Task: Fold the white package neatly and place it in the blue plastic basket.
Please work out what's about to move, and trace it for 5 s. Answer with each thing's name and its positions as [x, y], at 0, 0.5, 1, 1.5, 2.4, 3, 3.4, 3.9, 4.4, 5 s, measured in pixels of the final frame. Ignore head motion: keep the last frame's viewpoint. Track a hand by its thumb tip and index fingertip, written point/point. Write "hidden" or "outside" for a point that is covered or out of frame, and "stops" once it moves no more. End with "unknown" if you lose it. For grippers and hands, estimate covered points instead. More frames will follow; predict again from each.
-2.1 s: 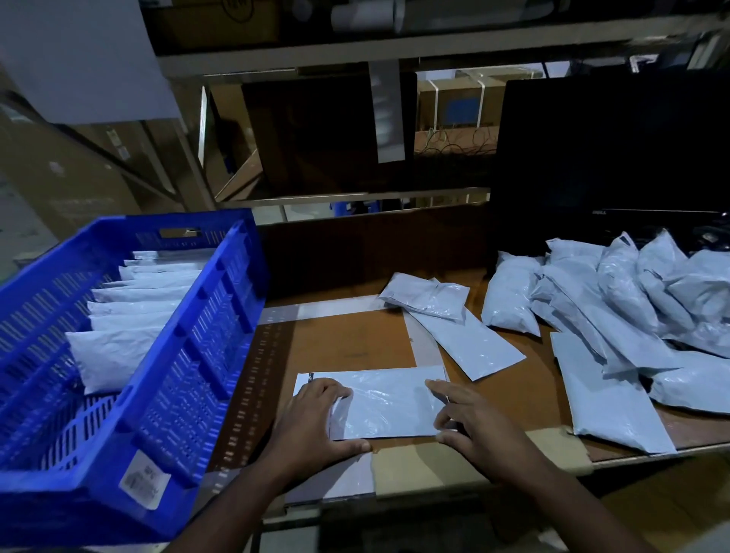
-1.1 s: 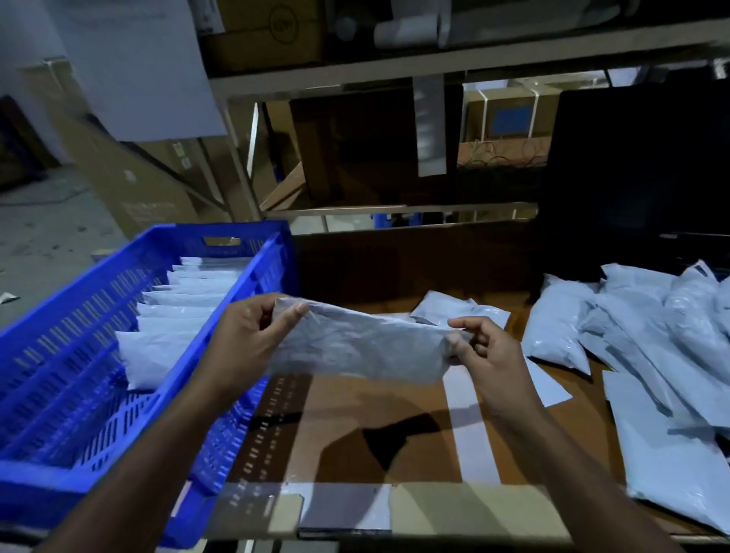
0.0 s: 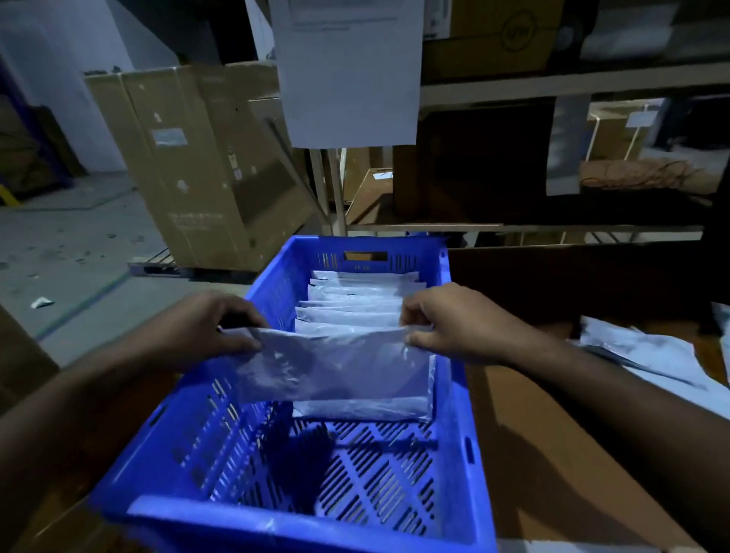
flat white plastic package: [333, 364] [352, 396] [346, 405] [351, 394] [409, 394] stops
puffy white plastic package: [723, 336] [723, 336] [723, 336] [723, 336] [723, 336] [723, 336] outside [662, 354] [590, 432] [601, 449]
left hand: [257, 346]/[263, 340] [314, 379]/[304, 359] [314, 389]/[302, 358] [316, 382]/[299, 350] [587, 301]/[546, 297] outside outside/[711, 373] [690, 331]/[613, 316] [571, 407]/[539, 407] [627, 463]/[609, 418]
right hand: [402, 335]/[403, 327] [423, 372]/[413, 358] [401, 403]/[400, 369] [412, 380]/[403, 354] [591, 330]/[593, 324] outside outside outside outside/[718, 449] [656, 469]/[625, 445]

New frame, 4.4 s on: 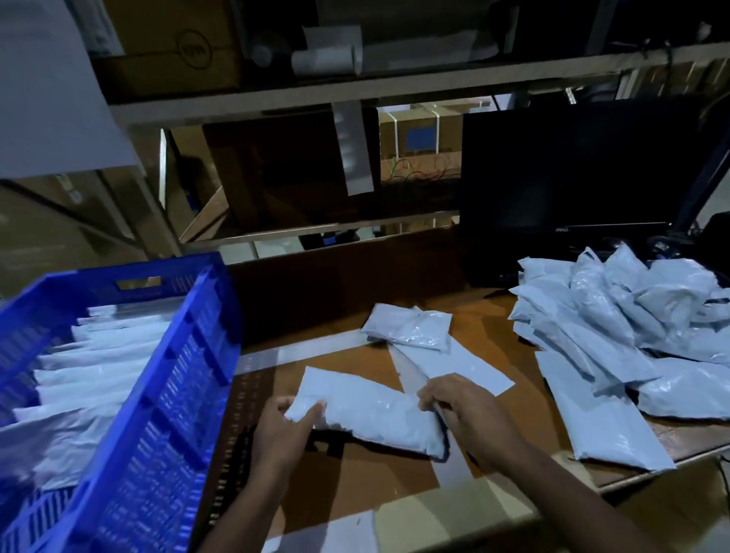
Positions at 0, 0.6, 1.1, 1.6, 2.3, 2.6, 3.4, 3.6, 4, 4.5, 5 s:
puffy white plastic package: [367, 412] [375, 425] [375, 425] [371, 431] [373, 435] [371, 436] [373, 438] [371, 439] [371, 443] [371, 440] [373, 411]
left hand: [322, 398]/[303, 403] [358, 439]/[357, 399] [356, 432]/[357, 399] [364, 444]/[354, 403] [341, 439]/[329, 397] [353, 436]/[340, 388] [363, 464]/[357, 416] [358, 427]/[354, 399] [358, 453]/[334, 403] [353, 451]/[324, 399] [313, 435]/[305, 399]
right hand: [441, 404]/[421, 407] [379, 438]/[375, 419] [380, 440]/[376, 421] [390, 418]/[388, 389] [392, 429]/[398, 390] [390, 427]/[382, 397] [384, 449]/[373, 418] [382, 418]/[381, 387] [389, 426]/[400, 385] [398, 438]/[414, 384] [427, 406]/[423, 379]

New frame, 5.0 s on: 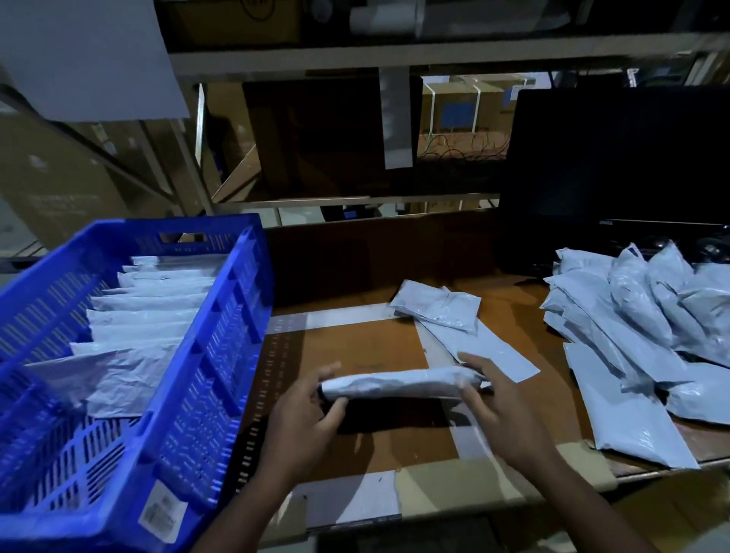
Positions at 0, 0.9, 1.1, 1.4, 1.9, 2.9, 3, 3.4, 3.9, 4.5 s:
puffy white plastic package: [399, 383] [394, 417] [395, 417] [393, 418] [398, 418] [395, 414] [395, 413] [394, 412] [399, 413] [392, 382]
left hand: [343, 398]/[339, 363] [383, 417]/[376, 384] [383, 418]/[376, 385] [381, 420]/[363, 375] [383, 419]/[363, 374] [380, 412]/[377, 370] [379, 411]/[378, 372] [377, 420]/[369, 376] [375, 418]/[352, 364] [338, 389]/[331, 351]
right hand: [458, 383]/[455, 357] [405, 414]/[408, 397] [404, 419]/[406, 397] [406, 409]/[422, 366] [424, 405]/[437, 368] [408, 400]/[413, 373] [400, 403]/[404, 386] [405, 415]/[423, 368] [431, 412]/[456, 366] [459, 379]/[462, 350]

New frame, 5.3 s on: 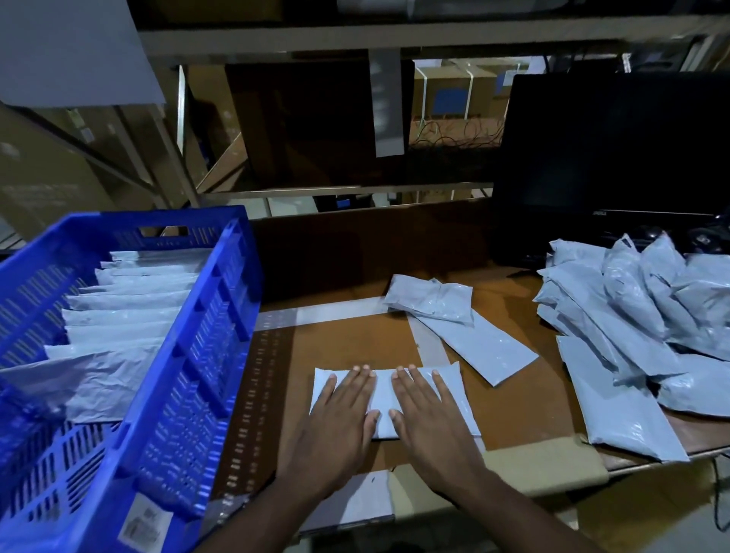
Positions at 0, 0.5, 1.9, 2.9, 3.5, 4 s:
puffy white plastic package: [389, 401] [388, 401] [386, 389] outside [94, 405] [111, 384]
left hand: [375, 408]/[370, 372] [374, 407]/[356, 364] [338, 360]/[339, 359] outside [39, 402]/[62, 382] [73, 377]/[68, 359]
right hand: [395, 410]/[401, 388] [393, 404]/[409, 369] [448, 355]/[443, 340] [26, 303]/[29, 298] [156, 408]/[163, 370] [169, 333]/[170, 327]

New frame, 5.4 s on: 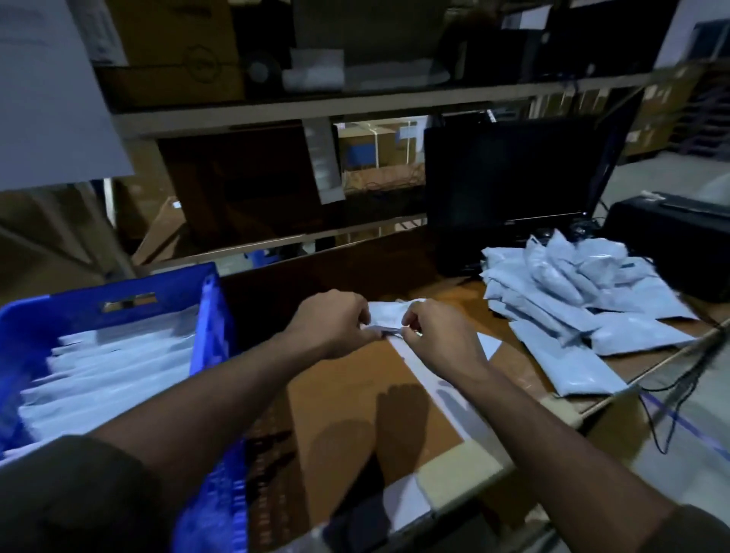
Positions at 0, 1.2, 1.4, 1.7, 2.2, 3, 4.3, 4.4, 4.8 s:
small white plastic package: [390, 315] [361, 360] [369, 405] [381, 417] [385, 420] stops
left hand: [384, 326]/[367, 318] [364, 365]/[360, 341] [360, 435]/[370, 401] [375, 415]/[370, 390] [397, 411]/[376, 384] [394, 412]/[376, 386] [394, 423]/[373, 393] [395, 421]/[374, 392] [390, 410]/[368, 387]
right hand: [403, 325]/[407, 324] [418, 340]/[406, 336] [431, 396]/[418, 385] [422, 393]/[410, 374] [407, 410]/[400, 394] [402, 415]/[392, 382] [405, 420]/[387, 393] [407, 399]/[389, 390] [402, 405]/[395, 375]

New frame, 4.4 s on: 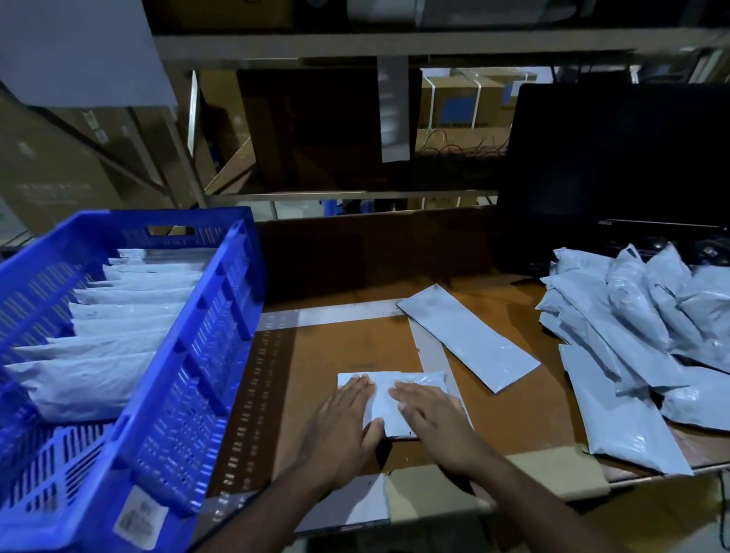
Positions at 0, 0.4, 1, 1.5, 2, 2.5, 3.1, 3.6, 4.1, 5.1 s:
left hand: [381, 415]/[373, 377] [378, 403]/[370, 369] [372, 406]/[359, 364] [353, 427]/[361, 397] [347, 388]/[336, 381] [383, 416]/[381, 375] [383, 420]/[371, 375] [386, 422]/[373, 375] [378, 406]/[376, 369] [372, 409]/[363, 368]
right hand: [401, 397]/[388, 380] [395, 400]/[401, 367] [411, 412]/[434, 366] [427, 412]/[424, 384] [418, 376]/[426, 350] [393, 416]/[393, 379] [396, 420]/[416, 371] [402, 423]/[416, 375] [388, 412]/[391, 378] [391, 412]/[410, 365]

